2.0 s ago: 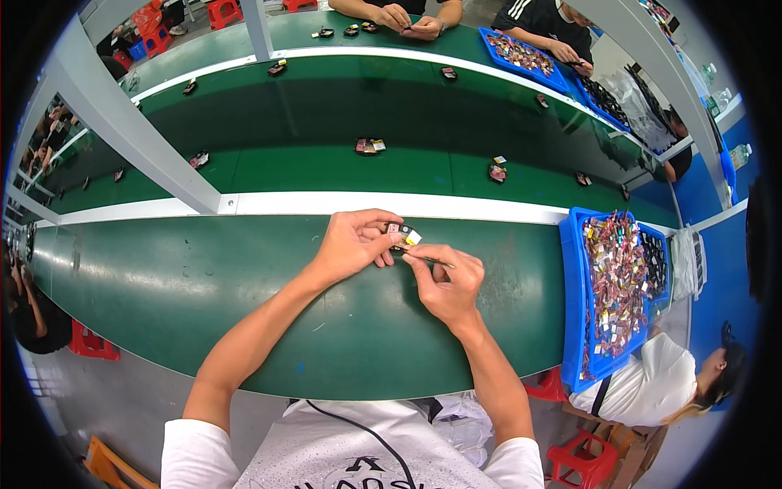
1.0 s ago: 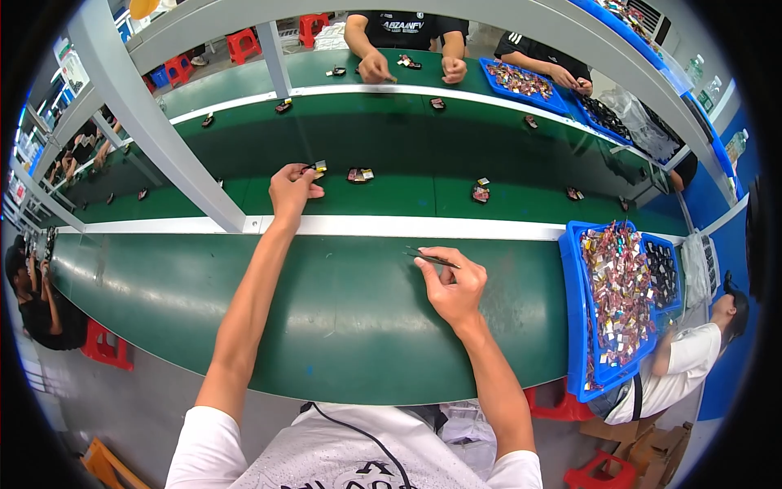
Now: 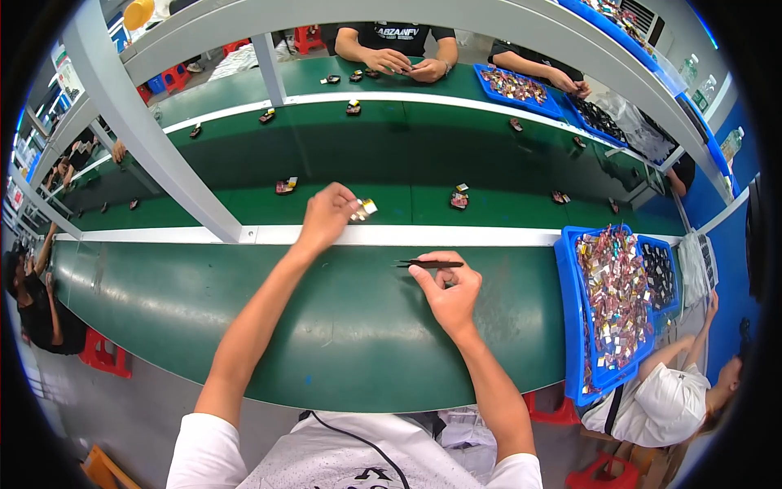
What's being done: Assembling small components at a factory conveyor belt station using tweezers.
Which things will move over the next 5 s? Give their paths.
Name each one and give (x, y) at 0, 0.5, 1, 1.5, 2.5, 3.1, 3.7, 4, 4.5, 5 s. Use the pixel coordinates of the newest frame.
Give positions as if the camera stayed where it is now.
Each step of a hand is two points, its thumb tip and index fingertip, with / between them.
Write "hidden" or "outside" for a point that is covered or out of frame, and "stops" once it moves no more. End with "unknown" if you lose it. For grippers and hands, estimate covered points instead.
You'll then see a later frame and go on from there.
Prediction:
small black electronic module: (362, 210) (390, 249) stops
left hand: (355, 202)/(351, 201) (394, 251)/(395, 247) (393, 251)/(397, 246) (397, 253)/(403, 247) stops

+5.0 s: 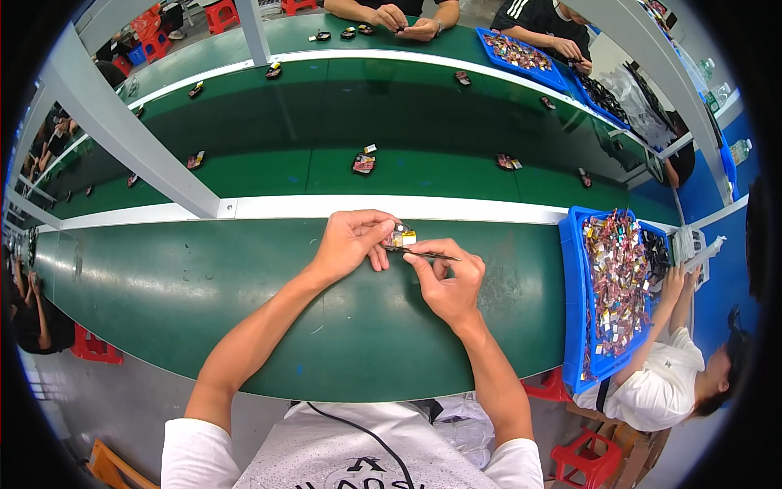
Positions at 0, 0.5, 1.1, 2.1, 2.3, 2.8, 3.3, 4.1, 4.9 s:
black tweezers: (426, 254) (426, 254) (426, 254) (417, 244) (422, 245) (437, 239) (440, 238) (439, 238) (445, 243)
small black electronic module: (401, 237) (403, 236) (409, 244) (271, 156) (259, 157) (210, 162) stops
small black electronic module: (364, 161) (364, 161) (364, 161) (364, 161) (364, 161) (345, 183) (390, 244) (388, 246) (396, 238)
left hand: (391, 224)/(399, 226) (396, 236)/(402, 226) (394, 226)/(399, 221) (271, 147)/(264, 147) (287, 146)/(274, 151) (332, 169)/(323, 177) (386, 226)/(385, 225) (393, 234)/(394, 229) (395, 228)/(402, 224)
right hand: (410, 253)/(417, 247) (411, 251)/(417, 246) (412, 250)/(417, 246) (410, 243)/(416, 237) (414, 243)/(421, 240) (421, 240)/(428, 235) stops

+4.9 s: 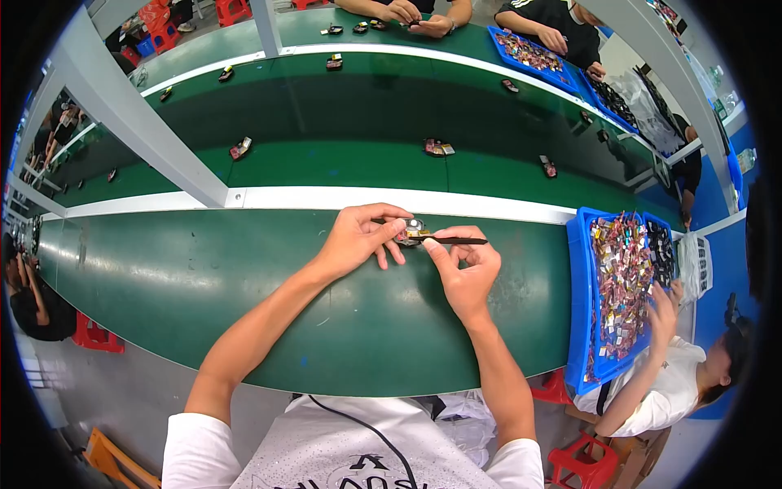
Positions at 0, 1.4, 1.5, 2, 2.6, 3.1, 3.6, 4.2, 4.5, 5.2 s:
black tweezers: (453, 240) (445, 248) (444, 248) (438, 254) (430, 258) (427, 259) (441, 241) (430, 245) (433, 246) (448, 240)
small black electronic module: (409, 232) (407, 233) (406, 233) (405, 230) (410, 229) (406, 240) (321, 154) (235, 142) stops
small black electronic module: (439, 148) (439, 148) (439, 148) (439, 148) (439, 148) (439, 148) (439, 148) (439, 148) (360, 163) (404, 231)
left hand: (403, 222)/(410, 219) (399, 220)/(408, 222) (399, 220)/(408, 222) (399, 219)/(408, 222) (404, 235)/(409, 223) (403, 236)/(408, 230) (321, 148)/(318, 141) (346, 134)/(339, 134) (349, 149)/(343, 149) (396, 220)/(396, 218)
right hand: (431, 241)/(438, 236) (422, 246)/(430, 241) (422, 246)/(430, 241) (417, 251)/(426, 245) (418, 254)/(421, 253) (412, 253)/(416, 252) (429, 240)/(436, 235) (421, 244)/(426, 239) (419, 247)/(426, 242) (428, 243)/(436, 235)

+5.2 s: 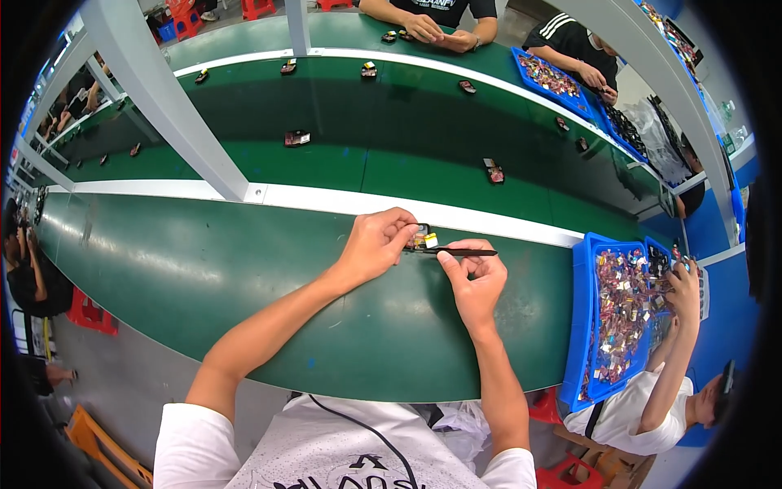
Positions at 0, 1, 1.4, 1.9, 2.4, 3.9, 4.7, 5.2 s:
black tweezers: (463, 252) (462, 250) (466, 257) (461, 263) (460, 259) (443, 273) (463, 253) (450, 255)
small black electronic module: (422, 240) (425, 245) (429, 245) (428, 245) (427, 244) (436, 246) (372, 155) (328, 143)
small black electronic module: (494, 171) (494, 171) (494, 171) (494, 171) (494, 171) (494, 171) (494, 171) (457, 167)
left hand: (414, 228)/(413, 227) (419, 236)/(420, 234) (417, 232)/(422, 231) (417, 232)/(423, 234) (415, 233)/(420, 235) (417, 237)/(419, 230) (352, 146)/(348, 146) (394, 152)/(375, 159)
right hand: (444, 253)/(452, 246) (444, 253)/(449, 245) (444, 255)/(451, 251) (438, 259)/(443, 258) (438, 259)/(446, 255) (430, 263)/(432, 264) (454, 247)/(463, 246) (440, 250)/(450, 247)

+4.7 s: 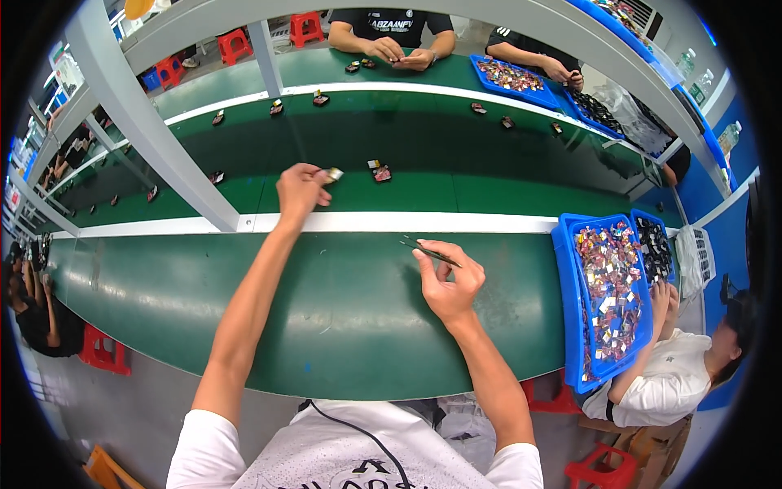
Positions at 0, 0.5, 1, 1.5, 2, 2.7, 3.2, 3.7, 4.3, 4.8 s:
small black electronic module: (330, 176) (242, 172) stops
small black electronic module: (380, 172) (371, 171) (375, 183) (392, 238) (395, 242) (395, 245) (396, 244) (394, 242) (393, 245) (397, 248)
left hand: (325, 174)/(322, 174) (365, 173)/(349, 182) (363, 188)/(356, 191) (386, 237)/(385, 235) (388, 240)/(391, 231) (392, 244)/(396, 236) (391, 239)/(396, 237) stops
right hand: (422, 249)/(428, 246) (410, 254)/(417, 249) (411, 255)/(419, 250) (420, 249)/(427, 242) (416, 251)/(423, 245) (417, 254)/(422, 246) (418, 253)/(425, 246) (413, 255)/(418, 253) (410, 255)/(416, 251) (406, 261)/(411, 253)

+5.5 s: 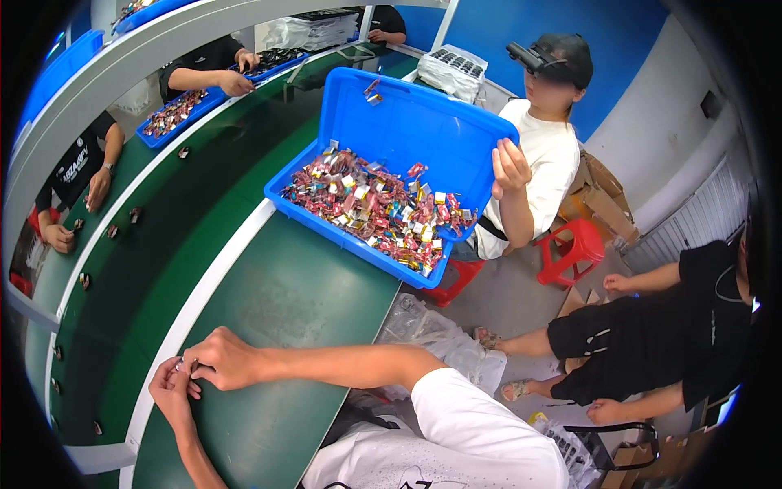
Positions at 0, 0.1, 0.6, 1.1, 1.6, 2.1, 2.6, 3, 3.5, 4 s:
black tweezers: (193, 364) (194, 366) (193, 358) (195, 344) (194, 334) (191, 322) (222, 322) (580, 355) (403, 365) (256, 358)
small black electronic module: (182, 366) (182, 367) (126, 352) (108, 387) stops
left hand: (182, 365)/(181, 358) (181, 367)/(179, 359) (124, 354)/(123, 351) (123, 363)/(111, 353) (164, 365)/(158, 348) (165, 365)/(158, 348) (162, 361)/(157, 346) (158, 360)/(153, 345) (161, 361)/(157, 348) (166, 364)/(164, 353)
right hand: (198, 371)/(195, 367) (199, 373)/(194, 370) (188, 364)/(187, 356) (192, 353)/(192, 345) (193, 345)/(191, 337) (190, 339)/(191, 333) (222, 336)/(221, 329) (610, 332)/(599, 328) (418, 343)/(409, 347) (258, 372)/(252, 369)

